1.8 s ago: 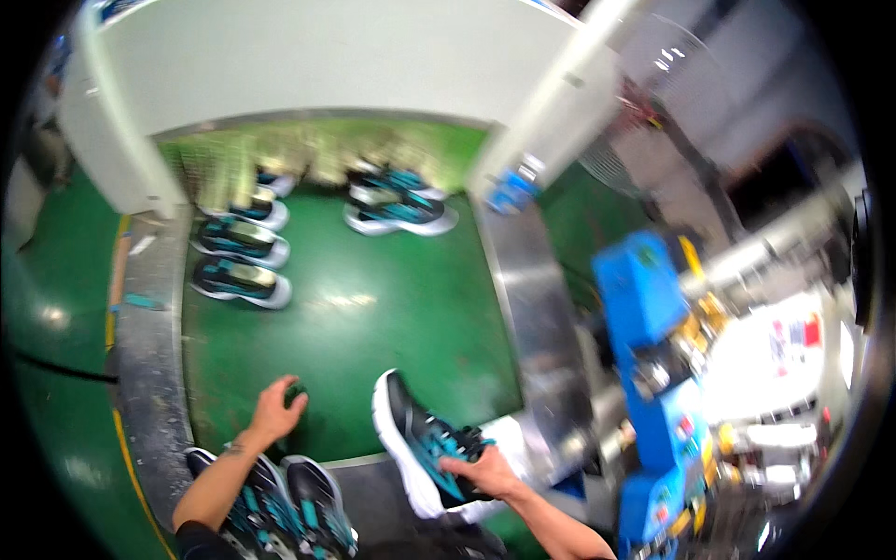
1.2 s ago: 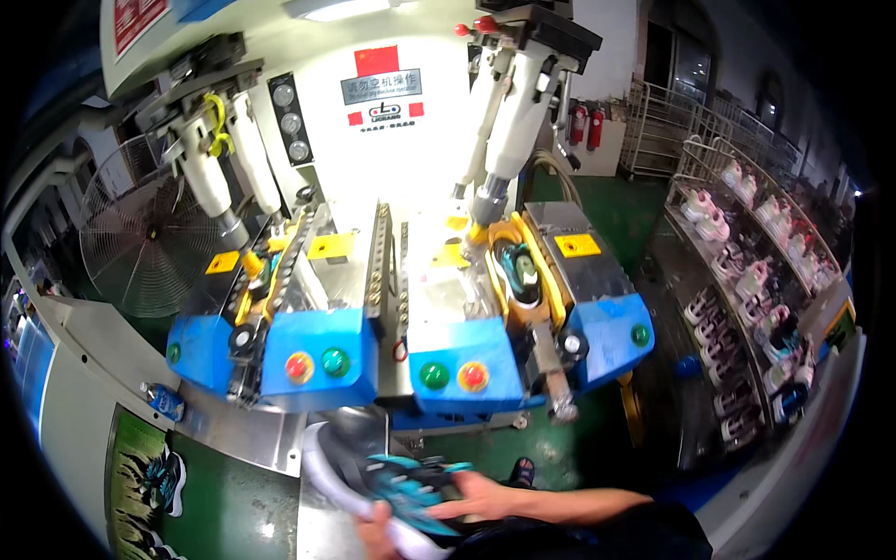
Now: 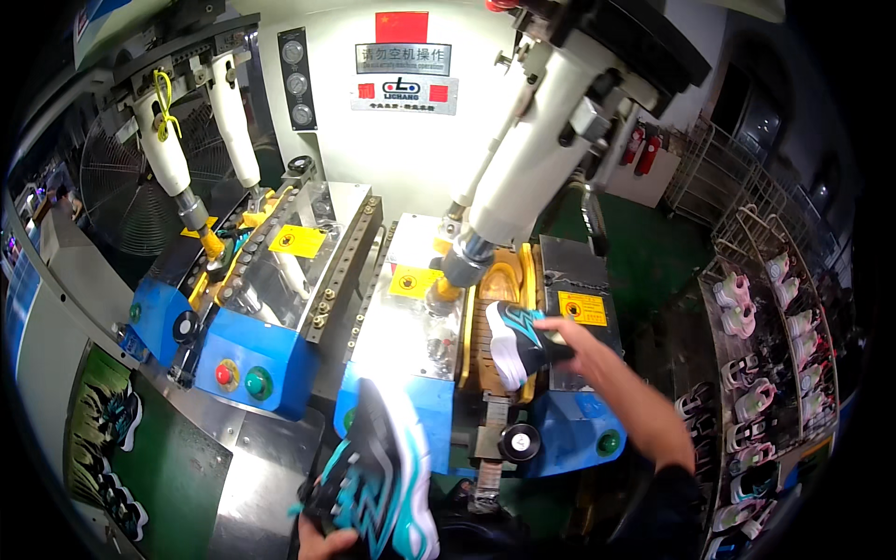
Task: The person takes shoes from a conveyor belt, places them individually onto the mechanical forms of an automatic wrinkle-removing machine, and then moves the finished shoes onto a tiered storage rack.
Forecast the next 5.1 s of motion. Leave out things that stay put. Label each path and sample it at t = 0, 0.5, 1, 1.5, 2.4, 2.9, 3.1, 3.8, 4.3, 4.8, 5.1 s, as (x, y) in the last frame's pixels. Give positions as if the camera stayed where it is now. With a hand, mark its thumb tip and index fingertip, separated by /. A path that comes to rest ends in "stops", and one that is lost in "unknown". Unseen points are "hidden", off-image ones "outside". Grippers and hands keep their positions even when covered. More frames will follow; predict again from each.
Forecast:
black and teal sneaker: (521, 340) (493, 322) (480, 322) (480, 322) (480, 322) (480, 322) (480, 322) (480, 322) hidden hidden hidden
black and teal sneaker: (375, 476) (281, 501) (314, 499) (251, 510) (242, 499) stops
black and teal sneaker: (126, 417) (126, 417) (126, 417) (126, 417) (126, 417) (165, 512) (149, 537) (223, 443) (232, 384) (268, 271) (268, 275)
black and teal sneaker: (232, 249) (232, 249) (232, 249) (232, 249) (232, 249) (232, 249) (232, 249) (232, 249) (247, 269) (132, 368) (153, 418)
left hand: (343, 526)/(335, 490) (280, 553)/(299, 554) (295, 517)/(302, 512) (270, 536)/(253, 526) (193, 530)/(177, 520) (172, 518)/(168, 517) (158, 509)/(194, 517) (217, 352)/(198, 327) (232, 269)/(238, 269) (134, 407)/(129, 396) (147, 458)/(155, 454)
right hand: (530, 325)/(520, 331) (486, 328)/(517, 309) (339, 411)/(343, 372) (291, 528)/(282, 518) (132, 438)/(110, 421) (167, 522)/(171, 495) (176, 539)/(147, 517) (257, 499)/(269, 463) (238, 428)/(265, 409) (270, 282)/(296, 262) (265, 278)/(294, 258)

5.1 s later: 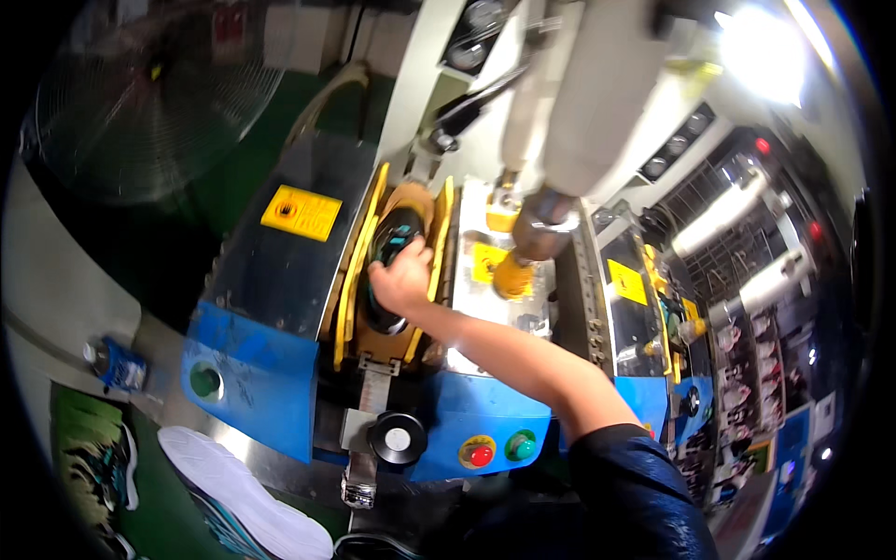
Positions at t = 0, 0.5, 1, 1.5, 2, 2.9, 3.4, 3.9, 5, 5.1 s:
black and teal sneaker: (355, 535) (355, 535) (355, 535) (407, 534) outside hidden hidden hidden hidden hidden
black and teal sneaker: (395, 266) (450, 271) (450, 271) hidden hidden hidden hidden hidden hidden hidden
black and teal sneaker: (241, 504) (287, 496) outside outside outside hidden hidden hidden hidden hidden
black and teal sneaker: hidden hidden hidden hidden hidden hidden hidden hidden (623, 546) (662, 511)
left hand: outside/(251, 542) outside/(324, 551) outside outside outside unknown
right hand: (382, 267)/(420, 242) (518, 475)/(526, 431) (522, 559)/outside outside/(446, 536) outside unknown

